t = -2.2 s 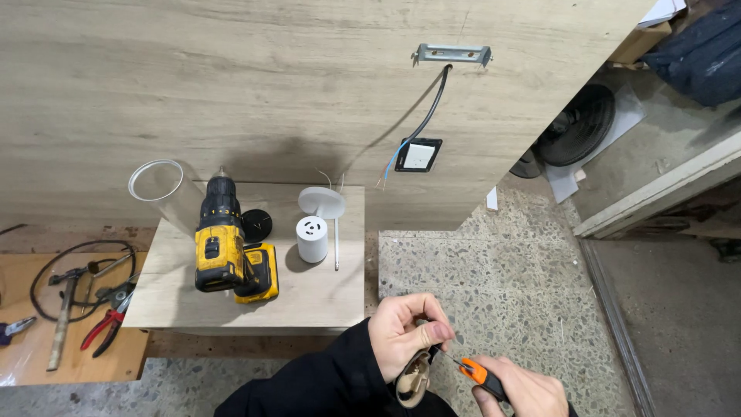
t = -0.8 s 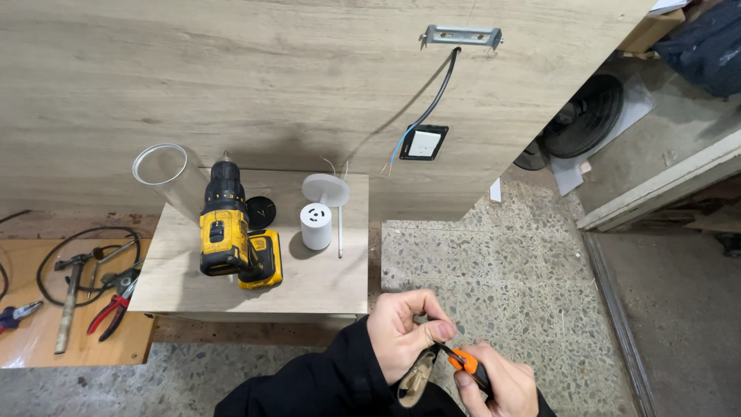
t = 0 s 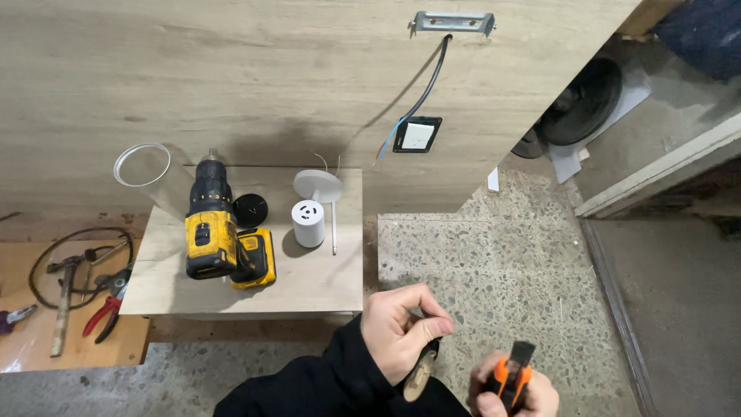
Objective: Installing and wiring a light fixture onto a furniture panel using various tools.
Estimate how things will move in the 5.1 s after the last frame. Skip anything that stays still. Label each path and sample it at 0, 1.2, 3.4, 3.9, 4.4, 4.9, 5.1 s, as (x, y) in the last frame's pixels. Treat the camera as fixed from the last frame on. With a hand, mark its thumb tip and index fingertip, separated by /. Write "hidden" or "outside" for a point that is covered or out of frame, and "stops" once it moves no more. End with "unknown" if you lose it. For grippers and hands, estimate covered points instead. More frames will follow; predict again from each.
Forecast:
orange and black utility knife: (509, 381) (467, 319) (593, 239) (592, 234) (603, 234) (620, 233) (625, 238)
roll of black electrical tape: (420, 373) (420, 351) (554, 263) (544, 243) (553, 254) (549, 262) (546, 268)
left hand: (449, 324)/(444, 326) (429, 315)/(430, 305) outside (592, 255)/(571, 222) (583, 270)/(571, 262) (583, 266)/(566, 261) (571, 263)/(556, 268)
right hand: (476, 392)/(481, 375) (437, 335)/(440, 337) (565, 250)/(556, 249) (570, 247)/(547, 226) (559, 241)/(553, 238) (570, 239)/(572, 240) (570, 244)/(568, 240)

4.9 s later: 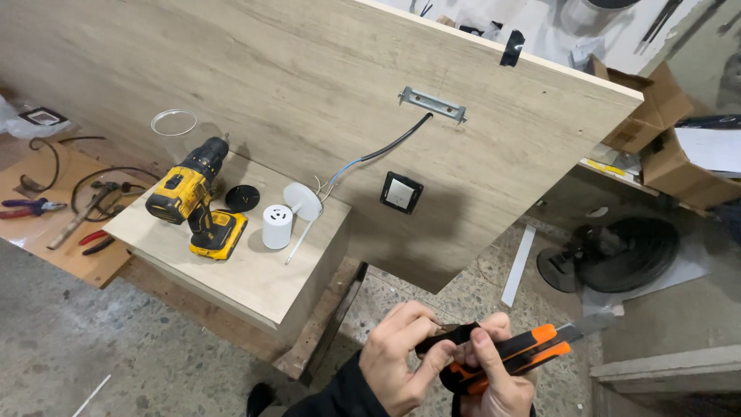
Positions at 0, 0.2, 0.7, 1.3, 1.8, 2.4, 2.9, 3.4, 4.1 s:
orange and black utility knife: (527, 351) (524, 355) (566, 387) outside (574, 351) (602, 280) (723, 149) (667, 166) (634, 151)
roll of black electrical tape: (438, 341) (429, 344) (458, 346) (439, 383) (377, 340) (502, 265) (608, 157) (630, 155) (619, 159)
left hand: (448, 348)/(439, 338) (441, 340)/(428, 341) (452, 347)/(449, 335) (428, 366)/(440, 343) (369, 324)/(381, 306) (524, 274)/(519, 257) (631, 138)/(623, 146) (656, 158)/(635, 139) (629, 149)/(622, 143)
right hand: (478, 336)/(480, 338) (471, 338)/(472, 333) (497, 363)/(498, 359) (471, 384)/(474, 382) (442, 376)/(443, 377) (533, 264)/(538, 254) (651, 137)/(664, 132) (623, 147)/(622, 147) (592, 146)/(597, 141)

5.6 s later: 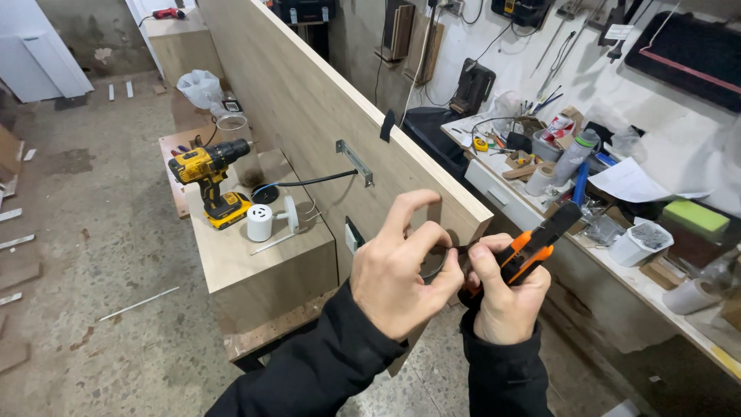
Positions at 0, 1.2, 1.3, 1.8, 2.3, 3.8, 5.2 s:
orange and black utility knife: (522, 256) (487, 298) (486, 298) (480, 286) (469, 307) (388, 335) (244, 246)
roll of black electrical tape: (433, 259) (430, 256) (428, 258) (429, 254) (423, 248) (217, 254) (217, 254)
small piece of black tape: hidden hidden hidden hidden hidden (349, 323) (231, 211)
thin white pencil: (274, 242) (274, 242) (274, 242) (274, 242) (274, 242) (274, 242) (300, 247)
left hand: (455, 255)/(441, 246) (452, 256)/(439, 247) (453, 255)/(439, 248) (455, 252)/(438, 244) (446, 247)/(437, 242) (262, 273)/(266, 263) (230, 213)/(228, 212)
right hand: (477, 249)/(479, 253) (472, 304)/(483, 279) (471, 304)/(481, 281) (464, 294)/(476, 277) (457, 319)/(468, 301) (354, 334)/(357, 330) (329, 232)/(331, 234)

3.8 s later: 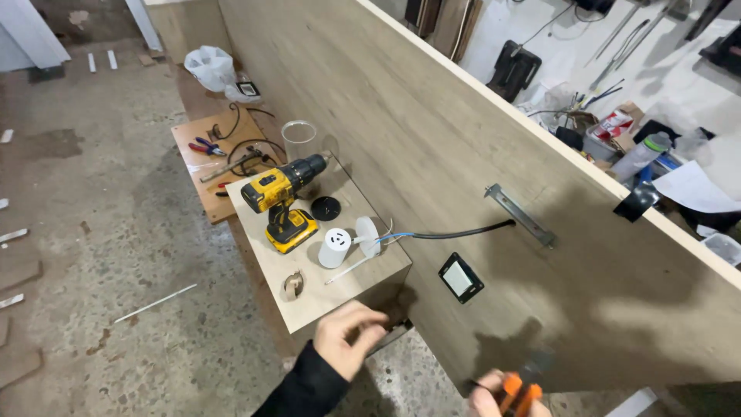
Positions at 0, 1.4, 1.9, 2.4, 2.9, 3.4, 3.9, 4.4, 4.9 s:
orange and black utility knife: (519, 396) (309, 271) stops
white light fixture: (348, 243) (348, 243) (348, 243) (348, 244) (341, 275) (335, 302) (293, 324) (321, 312) (335, 307)
small piece of black tape: (476, 385) (316, 245) (313, 233) (331, 230) (347, 228) (334, 225) (317, 222) stops
thin white pencil: (350, 269) (358, 267) (354, 263) (322, 238) (252, 186) stops
left hand: (374, 329)/(374, 316) (310, 247)/(307, 244) (309, 237)/(307, 237) (314, 237)/(313, 235) (343, 234)/(348, 231) (345, 239)/(355, 233) (340, 292)/(351, 304) (344, 280)/(350, 282) (343, 276)/(350, 275)
right hand: (469, 389)/(474, 384) (396, 251)/(395, 252) (389, 239)/(385, 243) (383, 234)/(377, 236) (364, 273)/(360, 273) (361, 298)/(355, 299) (314, 303)/(312, 305) (345, 288)/(340, 286) (361, 287)/(370, 281)

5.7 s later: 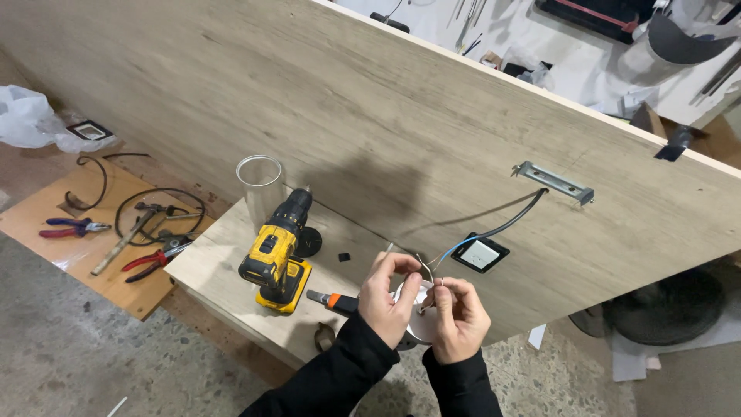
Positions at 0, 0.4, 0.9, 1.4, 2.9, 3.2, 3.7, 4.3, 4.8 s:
white light fixture: (418, 317) (422, 306) (428, 314) (435, 317) (461, 318) (458, 318) (453, 323) (478, 298) (481, 299)
black cable with blue and brown wires: (494, 233) (494, 230) (493, 229) (496, 228) (505, 224) (505, 220) (504, 225) (511, 223) (513, 215)
left hand: (416, 275)/(416, 267) (429, 273)/(425, 266) (428, 272)/(430, 261) (432, 278)/(435, 260) (466, 273)/(471, 260) (470, 272)/(468, 260) (471, 281)/(469, 271) (481, 259)/(474, 259) (483, 265)/(485, 250)
right hand: (440, 288)/(438, 283) (440, 279)/(439, 273) (438, 277)/(437, 270) (443, 278)/(442, 272) (466, 278)/(463, 269) (466, 273)/(457, 266) (471, 267)/(458, 264) (473, 259)/(467, 260) (481, 251)/(472, 259)

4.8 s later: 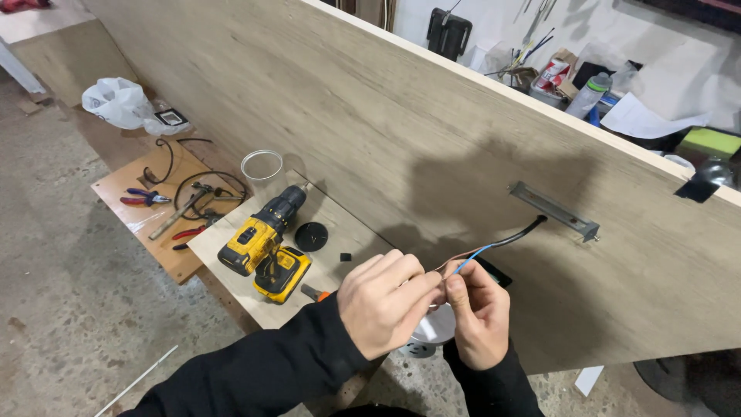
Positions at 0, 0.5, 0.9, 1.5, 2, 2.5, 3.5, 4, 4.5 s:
white light fixture: (430, 331) (442, 331) (443, 340) (442, 343) (444, 334) (453, 321) (462, 331) (459, 334) (469, 332)
black cable with blue and brown wires: (498, 243) (501, 243) (505, 243) (502, 241) (509, 246) (512, 243) (515, 243) (513, 247) (520, 243)
left hand: (432, 295)/(435, 279) (427, 323)/(438, 294) (440, 306)/(449, 286) (436, 314)/(441, 294) (456, 288)/(445, 286) (460, 286)/(453, 276) (468, 302)/(468, 291) stops
right hand: (451, 278)/(444, 285) (454, 279)/(450, 289) (457, 282)/(450, 290) (454, 284)/(446, 291) (458, 286)/(452, 287) (469, 283)/(464, 286) (472, 291)/(468, 297) (471, 295)/(466, 292) (487, 290)/(479, 295)

